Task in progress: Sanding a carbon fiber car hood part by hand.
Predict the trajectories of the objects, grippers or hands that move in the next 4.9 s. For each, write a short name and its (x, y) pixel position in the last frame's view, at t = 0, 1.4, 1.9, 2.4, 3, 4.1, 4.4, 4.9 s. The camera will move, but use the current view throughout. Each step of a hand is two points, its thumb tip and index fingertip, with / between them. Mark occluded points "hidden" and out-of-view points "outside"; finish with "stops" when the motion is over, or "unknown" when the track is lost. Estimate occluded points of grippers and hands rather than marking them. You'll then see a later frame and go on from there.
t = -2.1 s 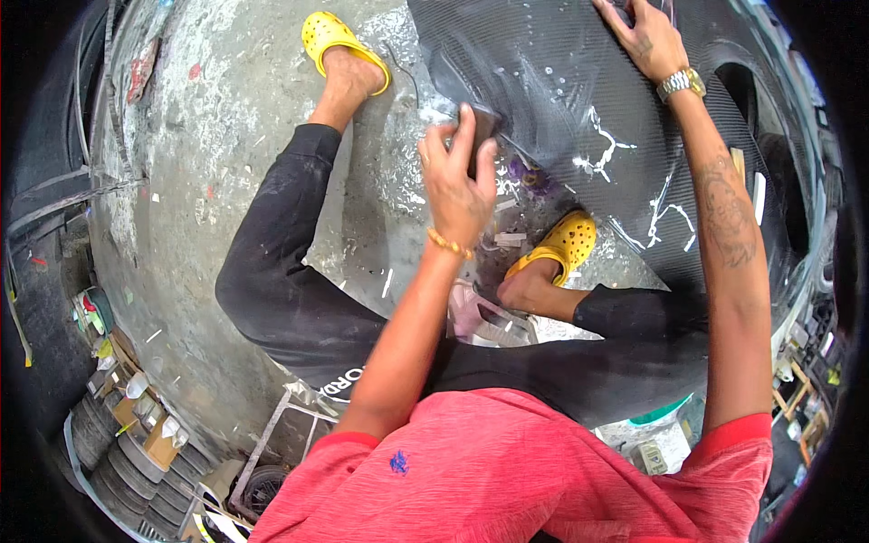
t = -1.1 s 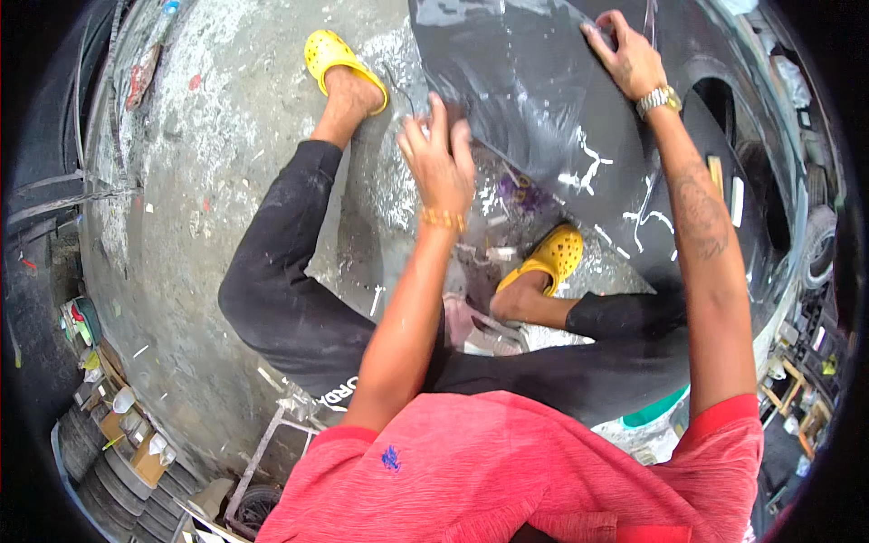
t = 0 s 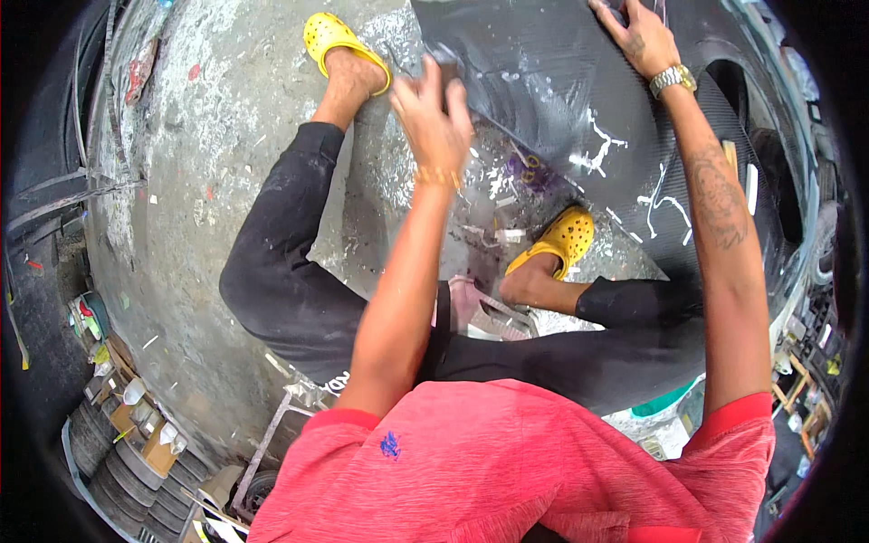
dark brown wooden sanding block: (443, 84) (403, 88) (627, 122) (478, 107) (458, 78) (450, 115) (457, 114) (423, 64)
black sandpaper sheet: (452, 68) (399, 47) (644, 85) (487, 84) (472, 57) (465, 98) (468, 95) (437, 47)
left hand: (457, 90)/(428, 60) (373, 39)/(381, 29) (636, 62)/(641, 61) (485, 99)/(461, 65) (486, 98)/(468, 56) (449, 101)/(425, 70) (452, 105)/(437, 72) (436, 74)/(419, 41)
right hand: (596, 1)/outside (639, 296)/(641, 296) (732, 195)/(702, 175) (565, 3)/outside outside (577, 3)/outside (589, 1)/outside outside

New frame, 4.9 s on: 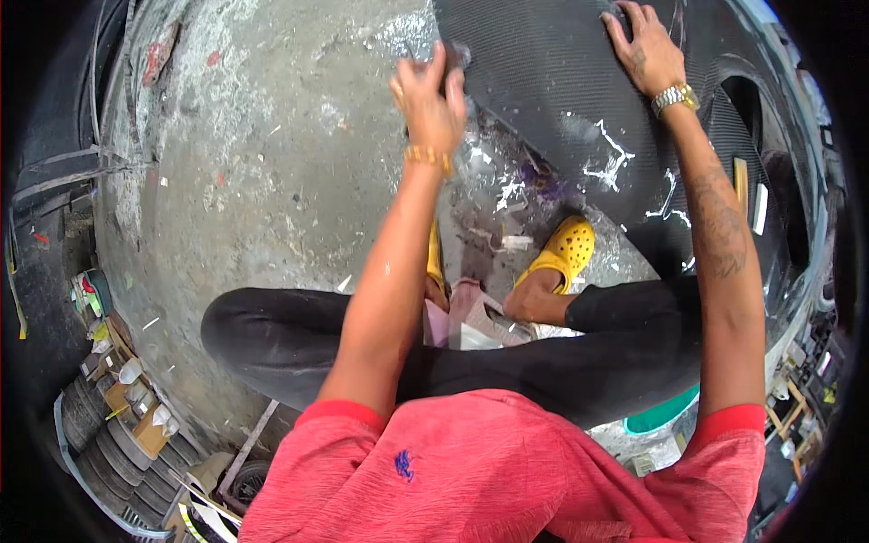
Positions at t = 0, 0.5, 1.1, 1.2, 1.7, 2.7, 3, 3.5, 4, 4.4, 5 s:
dark brown wooden sanding block: (445, 71) (458, 71) (463, 73) (412, 54) (485, 90) (479, 116) (444, 126) (457, 83) (480, 112) (485, 113) (489, 125)
black sandpaper sheet: (460, 54) (470, 56) (475, 61) (421, 35) hidden hidden (462, 109) (470, 71) (495, 101) (500, 103) (507, 111)
left hand: (458, 81)/(443, 47) (473, 94)/(457, 59) (474, 89)/(459, 58) (435, 58)/(414, 38) (485, 102)/(472, 73) (477, 135)/(473, 80) (460, 131)/(438, 92) (467, 101)/(460, 64) (487, 124)/(473, 89) (491, 123)/(478, 89) (491, 122)/(480, 87)

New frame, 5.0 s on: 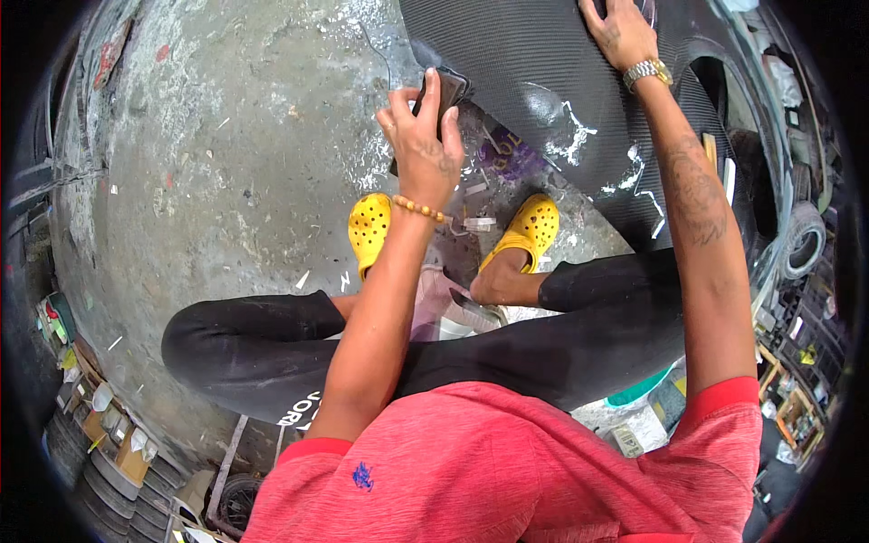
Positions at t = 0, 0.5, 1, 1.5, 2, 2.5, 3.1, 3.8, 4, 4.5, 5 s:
dark brown wooden sanding block: (443, 100) (416, 54) (489, 124) (424, 42) (425, 66) (421, 70) (427, 94) (413, 68) (427, 96) (400, 52) (422, 67)
black sandpaper sheet: (462, 84) (434, 39) (509, 113) (484, 91) (459, 72) (436, 56) (445, 80) (428, 58) (445, 83) (416, 35) (437, 58)
left hand: (445, 97)/(432, 61) (433, 74)/(414, 37) (501, 134)/(482, 87) (450, 61)/(428, 24) (442, 78)/(415, 41) (429, 81)/(418, 45) (433, 103)/(424, 64) (420, 83)/(411, 44) (429, 100)/(416, 63) (410, 71)/(397, 33) (429, 82)/(417, 47)

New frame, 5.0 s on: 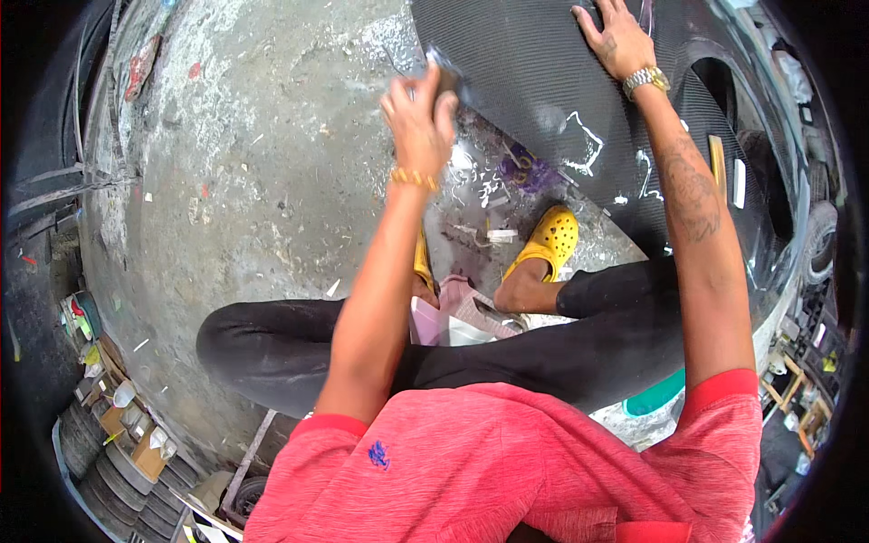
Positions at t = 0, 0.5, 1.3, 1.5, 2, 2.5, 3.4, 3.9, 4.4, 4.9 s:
dark brown wooden sanding block: (444, 87) (447, 91) (421, 64) (452, 106) (422, 70) (449, 104) (397, 135) (436, 75) (454, 103) (436, 91)
black sandpaper sheet: (458, 79) (461, 83) (437, 49) (467, 97) (435, 53) (463, 94) (397, 97) (449, 61) (466, 91) (448, 79)
left hand: (451, 101)/(439, 68) (447, 103)/(446, 67) (427, 70)/(416, 37) (453, 114)/(447, 82) (429, 78)/(415, 44) (453, 116)/(445, 79) (397, 107)/(375, 96) (446, 79)/(425, 48) (453, 111)/(442, 75) (438, 98)/(428, 64)
right hand: (581, 7)/(595, 0) (580, 1)/outside outside (577, 4)/outside outside (583, 4)/outside (471, 123)/(471, 57) (520, 136)/(502, 72) unknown

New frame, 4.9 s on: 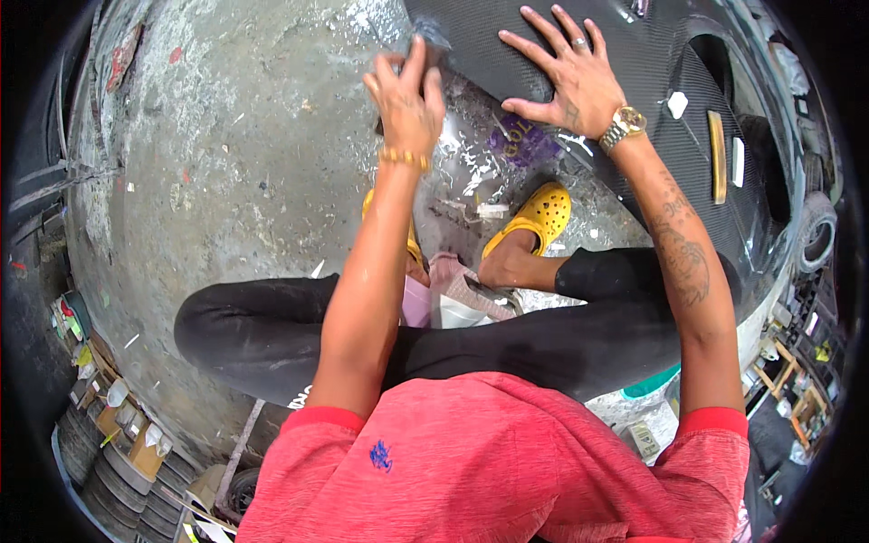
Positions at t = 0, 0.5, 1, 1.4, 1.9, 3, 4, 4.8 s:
dark brown wooden sanding block: (429, 64) (417, 46) (440, 86) (417, 55) (444, 87) (393, 49) (441, 75) (417, 51)
black sandpaper sheet: (441, 52) (435, 35) (456, 73) (430, 42) (458, 74) (406, 29) (453, 64) (432, 40)
left hand: (431, 71)/(421, 36) (417, 57)/(420, 23) (441, 97)/(439, 59) (423, 63)/(411, 24) (448, 88)/(433, 51) (409, 47)/(378, 27) (444, 89)/(434, 54) (423, 63)/(415, 28)

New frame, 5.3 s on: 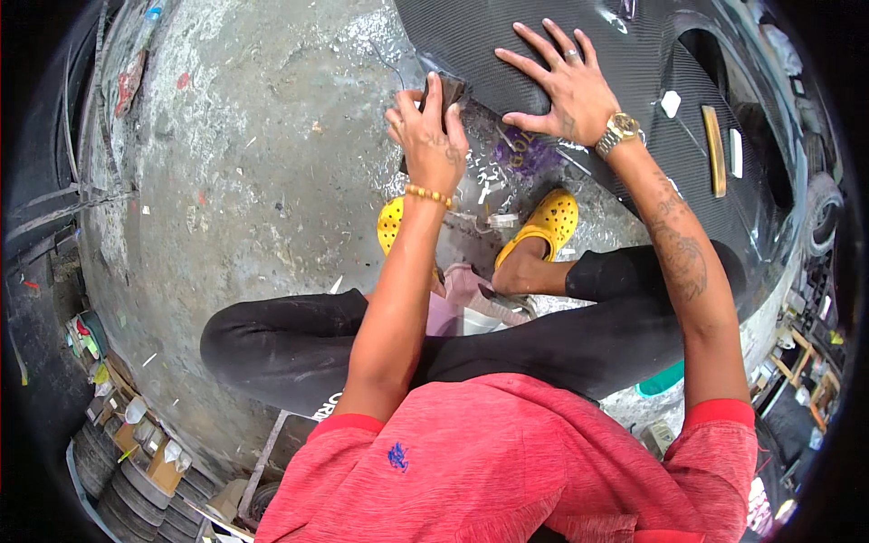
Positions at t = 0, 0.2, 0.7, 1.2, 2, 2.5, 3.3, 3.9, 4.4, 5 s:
dark brown wooden sanding block: (448, 99) (402, 47) (367, 37) (363, 46) (378, 168) (345, 178) (388, 224) (412, 218) (435, 89) (411, 82)
black sandpaper sheet: (463, 90) (415, 35) (379, 22) (362, 35) (423, 95) (388, 172) (396, 159) (408, 174) (443, 80) (421, 70)
left hand: (448, 100)/(433, 67) (410, 51)/(391, 24) (380, 30)/(355, 14) (365, 33)/(351, 27) (330, 151)/(375, 128) (339, 147)/(322, 110) (375, 154)/(354, 107) (414, 171)/(381, 133) (436, 104)/(414, 61) (423, 94)/(393, 52)

